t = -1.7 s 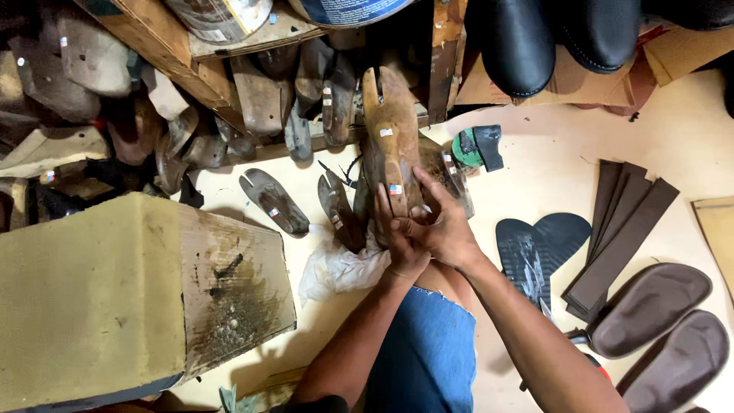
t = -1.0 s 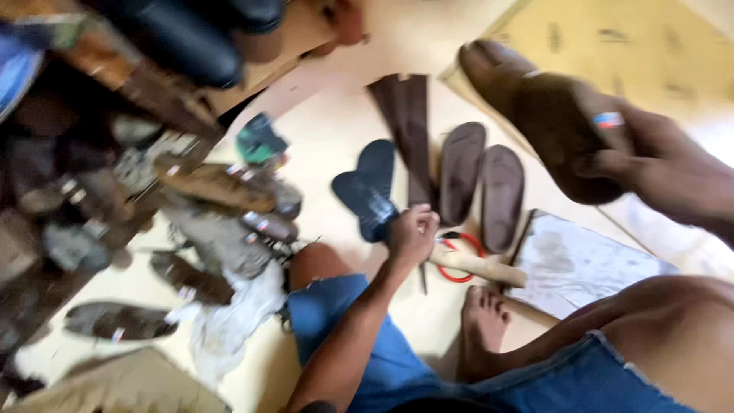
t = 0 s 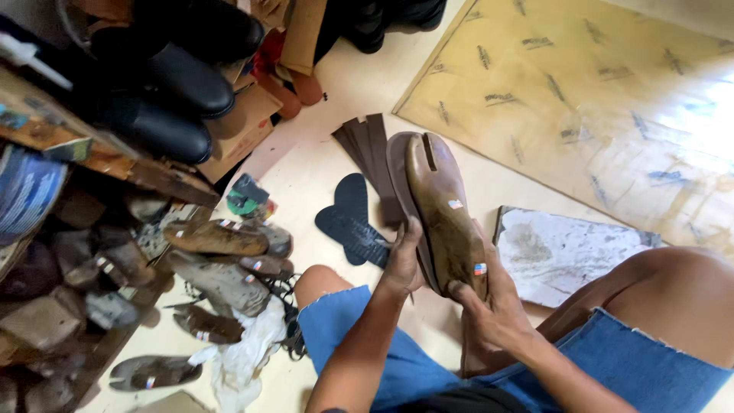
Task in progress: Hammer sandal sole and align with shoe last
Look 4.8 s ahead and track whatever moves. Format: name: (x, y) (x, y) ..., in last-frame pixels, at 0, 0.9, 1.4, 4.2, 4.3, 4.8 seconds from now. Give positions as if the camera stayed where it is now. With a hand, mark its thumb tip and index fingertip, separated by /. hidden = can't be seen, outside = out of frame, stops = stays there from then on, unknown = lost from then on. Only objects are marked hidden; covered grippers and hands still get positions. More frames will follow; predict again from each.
golden-brown wooden split-toe shoe last: (443, 216) (383, 204) (377, 203) hidden hidden hidden
grey-brown wooden split-toe shoe last: hidden hidden hidden (87, 253) (76, 254) (112, 267)
brown sandal sole: (404, 189) (349, 190) (404, 195) hidden hidden hidden
left hand: (412, 221)/(429, 198) (356, 204)/(390, 194) (356, 221)/(392, 204) (50, 260)/(53, 259) (85, 260)/(62, 270) (155, 288)/(129, 295)
right hand: (457, 286)/(475, 220) (399, 281)/(395, 214) (385, 295)/(395, 228) (365, 209)/(368, 197) (362, 210)/(364, 199) (270, 270)/(260, 257)

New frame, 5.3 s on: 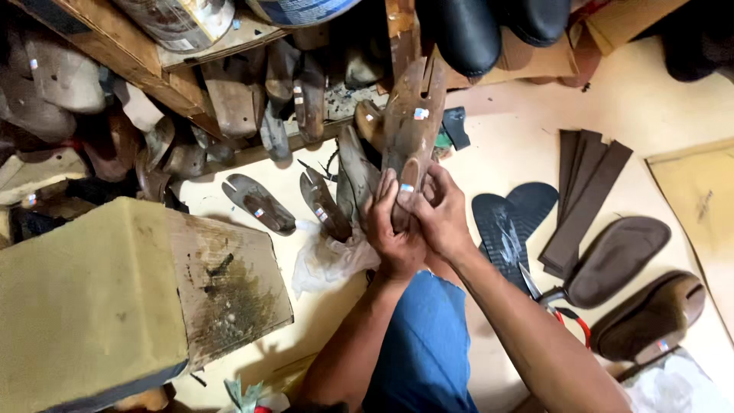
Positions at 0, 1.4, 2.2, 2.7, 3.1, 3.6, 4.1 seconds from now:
grey-brown wooden split-toe shoe last: (413, 132) (480, 179) (730, 324) (628, 260) (595, 240) (607, 279) outside
brown sandal sole: (617, 260) (617, 260) (629, 270) (575, 212) (549, 195) (574, 233) (644, 264)
left hand: (411, 197)/(394, 184) (470, 276)/(444, 234) (648, 284)/(637, 259) (615, 241)/(602, 229) (565, 235)/(583, 230) (581, 298)/(588, 258) (663, 300)/(643, 258)
right hand: (398, 194)/(415, 162) (474, 238)/(483, 207) (701, 346)/(722, 331) (616, 305)/(630, 279) (587, 305)/(648, 258) (586, 347)/(635, 300) outside

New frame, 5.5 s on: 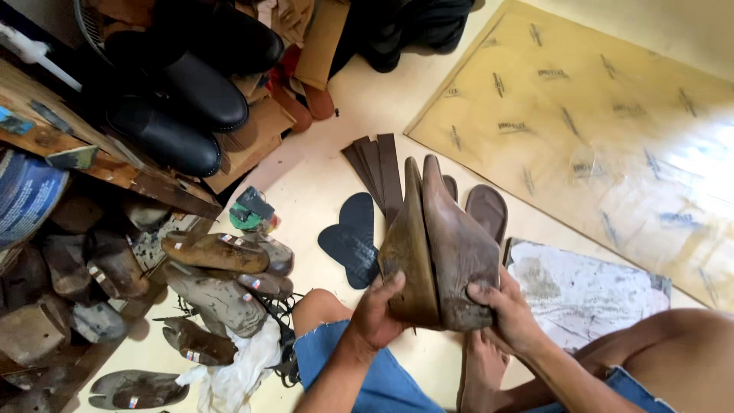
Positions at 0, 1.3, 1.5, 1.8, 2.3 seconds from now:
grey-brown wooden split-toe shoe last: (459, 252) (454, 246) (454, 249) (454, 240) (451, 233)
left hand: (403, 274)/(417, 254) (394, 279)/(405, 254) (394, 283)/(405, 253) (394, 281)/(398, 257) (399, 259)/(407, 244)
right hand: (471, 289)/(464, 260) (465, 285)/(453, 257) (465, 290)/(455, 262) (467, 282)/(461, 258) (462, 263)/(463, 247)

